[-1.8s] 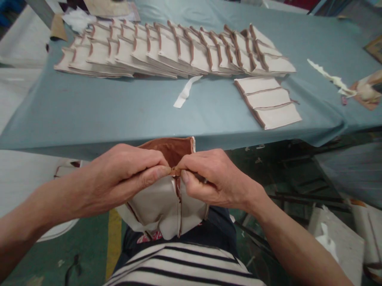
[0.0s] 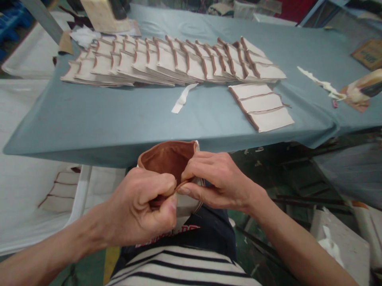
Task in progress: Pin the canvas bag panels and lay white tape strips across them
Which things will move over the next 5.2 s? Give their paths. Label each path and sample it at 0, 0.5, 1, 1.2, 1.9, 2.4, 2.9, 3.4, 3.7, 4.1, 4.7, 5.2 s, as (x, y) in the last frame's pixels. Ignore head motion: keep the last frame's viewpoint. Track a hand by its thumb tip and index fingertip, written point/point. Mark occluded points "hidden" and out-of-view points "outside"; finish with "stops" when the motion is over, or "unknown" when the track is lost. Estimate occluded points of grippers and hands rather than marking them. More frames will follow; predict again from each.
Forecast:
cream canvas bag with brown lining: (178, 199) (172, 190) (178, 183) (190, 194) (192, 191) (184, 194) (182, 193) (180, 193) (178, 194) (178, 195) (178, 194) (175, 195)
right hand: (177, 189)/(188, 190) (190, 179)/(208, 176) (193, 172)/(207, 173) (190, 173)/(202, 180) (194, 161)/(196, 171) (191, 170)/(192, 175) (186, 171)/(188, 175) (183, 171)/(184, 177) (185, 172)/(186, 177) (188, 170)/(184, 177) (185, 168)/(181, 177) (182, 168)/(179, 178)

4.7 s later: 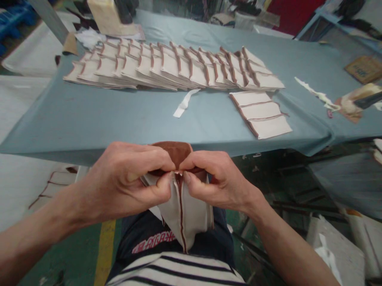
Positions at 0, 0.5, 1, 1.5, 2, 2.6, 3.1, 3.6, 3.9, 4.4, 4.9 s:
cream canvas bag with brown lining: (181, 200) (178, 202) (178, 202) (180, 202) (190, 200) (192, 199) (190, 207) (188, 219) (185, 220) (191, 213) (182, 215)
left hand: (164, 171)/(164, 183) (166, 174)/(164, 181) (162, 173)/(170, 177) (171, 167)/(175, 174) (176, 171)/(181, 178) (190, 185)/(172, 196) (181, 185)/(174, 198) (182, 196)/(179, 213) (187, 206)/(178, 225) (186, 191)/(174, 206) (200, 162)/(179, 185)
right hand: (189, 174)/(184, 183) (186, 174)/(182, 184) (184, 172)/(182, 181) (189, 169)/(190, 178) (198, 177)/(193, 183) (200, 181)/(193, 188) (187, 184)/(197, 193) (174, 220)/(202, 195) (169, 221)/(204, 207) (190, 190)/(202, 200) (199, 182)/(201, 192)

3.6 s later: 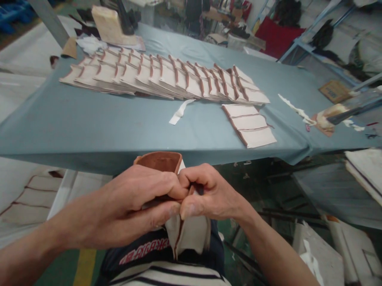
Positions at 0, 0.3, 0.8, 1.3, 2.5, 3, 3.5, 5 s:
cream canvas bag with brown lining: (181, 221) (179, 222) (184, 216) (175, 219) (182, 206) (198, 208) (194, 205) (181, 207)
left hand: (176, 199)/(173, 215) (180, 208)/(171, 227) (180, 195)/(167, 210) (194, 168)/(173, 190) (165, 173)/(143, 192) (195, 183)/(193, 178) unknown
right hand: (169, 219)/(195, 200) (164, 222)/(196, 211) (184, 194)/(194, 204) (193, 187)/(194, 197) (197, 180)/(203, 174) (192, 185)/(214, 187) (195, 175)/(206, 181) (190, 176)/(190, 182)

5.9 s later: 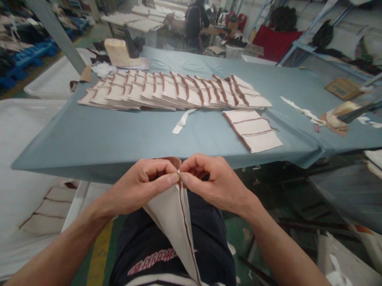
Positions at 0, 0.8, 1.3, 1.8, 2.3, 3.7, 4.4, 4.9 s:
cream canvas bag with brown lining: (174, 213) (166, 210) (175, 182) (180, 173) (178, 155) (181, 161) (184, 183) (172, 188)
white tape strip: (183, 121) (183, 121) (183, 121) (183, 121) (183, 121) (193, 138) (201, 161) (178, 173)
left hand: (179, 178)/(173, 193) (171, 177)/(160, 194) (176, 168)/(168, 185) (181, 159)/(174, 177) (179, 146)/(173, 161) (174, 150)/(173, 161) (184, 161)/(181, 177) (183, 165)/(181, 178)
right hand: (179, 179)/(183, 180) (178, 199)/(179, 211) (186, 190)/(187, 205) (197, 168)/(201, 177) (182, 138)/(177, 132) (194, 134)/(194, 142) (202, 159)/(195, 163) (188, 178)/(180, 172)

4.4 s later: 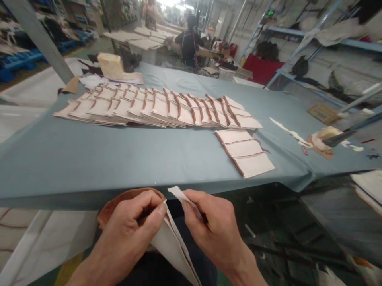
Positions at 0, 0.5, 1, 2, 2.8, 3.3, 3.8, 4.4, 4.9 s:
cream canvas bag with brown lining: (160, 237) (142, 247) (139, 248) (140, 242) (140, 257) (138, 258) (133, 263) (133, 270) (130, 270)
white tape strip: (185, 199) (153, 222) (150, 220) (168, 244) (167, 280) (164, 281) (161, 283) outside (155, 285)
left hand: (163, 203)/(158, 224) (160, 212)/(159, 225) (156, 215)/(151, 227) (144, 213)/(142, 228) (151, 225)/(138, 258) (152, 226)/(137, 260) (146, 225)/(134, 256) (150, 247)/(141, 257) (143, 245)/(136, 254)
right hand: (186, 201)/(177, 206) (159, 243)/(154, 224) (151, 218)/(150, 232) (154, 226)/(163, 227) (155, 253)/(167, 254) (153, 248)/(164, 251) (133, 268)/(160, 254) outside/(155, 257) (128, 274)/(154, 258)

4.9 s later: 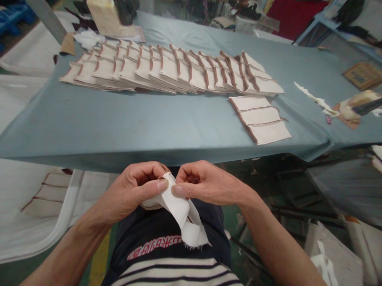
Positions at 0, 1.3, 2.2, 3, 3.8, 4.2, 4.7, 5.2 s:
cream canvas bag with brown lining: (162, 200) (175, 200) (181, 198) (179, 199) (181, 200) (176, 204) (176, 204) (180, 207)
white tape strip: (182, 213) (185, 227) (191, 220) (194, 225) (191, 232) (182, 245) (180, 248) (185, 267)
left hand: (170, 184)/(164, 192) (179, 192)/(173, 203) (172, 185)/(174, 193) (188, 177)/(166, 193) (171, 194)/(164, 205) (176, 197)/(160, 210) (178, 201)/(166, 219) (168, 223)/(152, 245)
right hand: (163, 200)/(180, 195) (185, 185)/(192, 198) (178, 184)/(198, 186) (188, 188)/(204, 189) (184, 188)/(202, 202) (186, 200)/(192, 214) (194, 203)/(192, 212) (194, 215)/(199, 231)

